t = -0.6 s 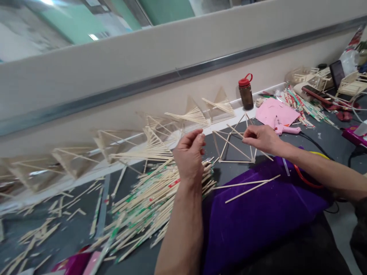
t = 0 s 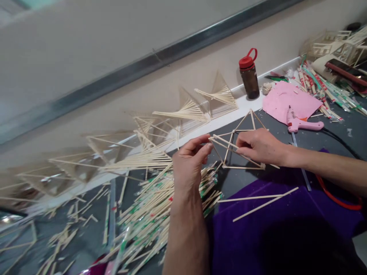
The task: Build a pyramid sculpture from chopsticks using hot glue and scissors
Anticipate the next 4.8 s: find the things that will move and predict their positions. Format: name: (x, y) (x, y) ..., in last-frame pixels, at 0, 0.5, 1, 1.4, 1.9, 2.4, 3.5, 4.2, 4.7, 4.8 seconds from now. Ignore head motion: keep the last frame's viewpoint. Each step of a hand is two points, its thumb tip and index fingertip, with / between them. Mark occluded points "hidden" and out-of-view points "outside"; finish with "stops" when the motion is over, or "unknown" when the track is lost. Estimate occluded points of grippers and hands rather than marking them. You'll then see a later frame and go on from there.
bare wooden chopstick: (243, 155) (237, 154) stops
left hand: (213, 144)/(209, 136) (215, 142)/(210, 136) (215, 141)/(212, 137) (215, 140)/(213, 137) (216, 141)/(212, 136) (215, 142)/(213, 137) (214, 142)/(213, 135) (207, 138)/(207, 135) (195, 134)/(195, 151) (189, 134)/(190, 153)

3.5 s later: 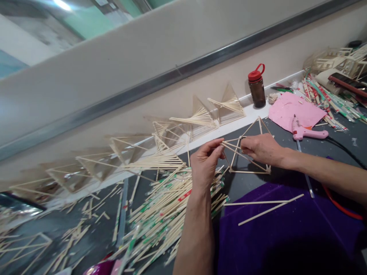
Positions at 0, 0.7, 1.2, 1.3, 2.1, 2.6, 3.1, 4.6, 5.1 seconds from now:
left hand: (224, 146)/(223, 140) (218, 142)/(218, 139) (208, 138)/(206, 154) (203, 138)/(202, 155) (222, 144)/(218, 132) (223, 144)/(225, 139) (222, 142)/(225, 137) (222, 142)/(226, 136) unknown
right hand: (244, 150)/(244, 153) (245, 150)/(245, 153) (244, 150)/(246, 152) (244, 151)/(245, 152) (244, 150)/(244, 152) (244, 149)/(243, 150) (259, 149)/(258, 150) (273, 164)/(270, 166) (272, 164)/(270, 166)

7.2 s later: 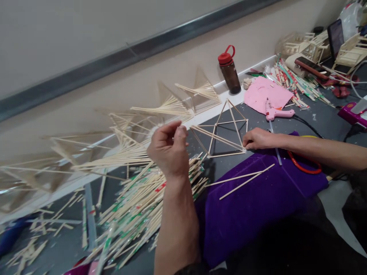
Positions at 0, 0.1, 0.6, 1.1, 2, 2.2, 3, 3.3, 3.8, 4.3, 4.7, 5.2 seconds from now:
left hand: (187, 129)/(184, 125) (205, 137)/(206, 140) (240, 151)/(237, 149) (240, 148)/(238, 151) (242, 149)/(240, 150) stops
right hand: (247, 148)/(245, 149) (247, 147)/(244, 148) (247, 147)/(243, 149) (245, 149)/(241, 149) (244, 150)/(242, 148) (245, 150)/(244, 149) (245, 150)/(244, 150) (245, 150)/(244, 150) (250, 142)/(249, 143) (290, 133)/(290, 135) (279, 125)/(278, 126) (276, 114)/(275, 106)

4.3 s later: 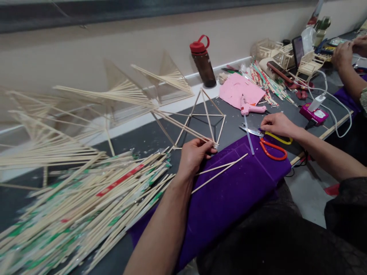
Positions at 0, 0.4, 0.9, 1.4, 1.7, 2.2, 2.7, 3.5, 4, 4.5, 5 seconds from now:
pink hot glue gun: (248, 108) (248, 108) (246, 107) (261, 79) (248, 104) (238, 130) (235, 130) (234, 130) stops
right hand: (261, 127)/(262, 130) (252, 121)/(251, 122) (250, 111)/(249, 104) (257, 84)/(254, 86) (242, 104)/(244, 115) (231, 136)/(238, 141) (229, 135)/(238, 144) (230, 135)/(242, 141) stops

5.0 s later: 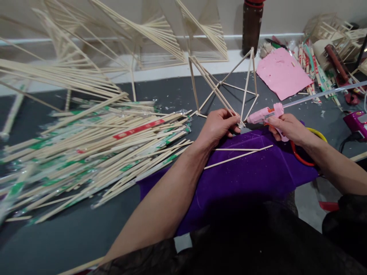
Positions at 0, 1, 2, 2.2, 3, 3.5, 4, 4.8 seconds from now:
right hand: (263, 118)/(274, 132) (262, 120)/(274, 133) (265, 120)/(276, 135) (266, 120)/(276, 134) (267, 121)/(276, 135) stops

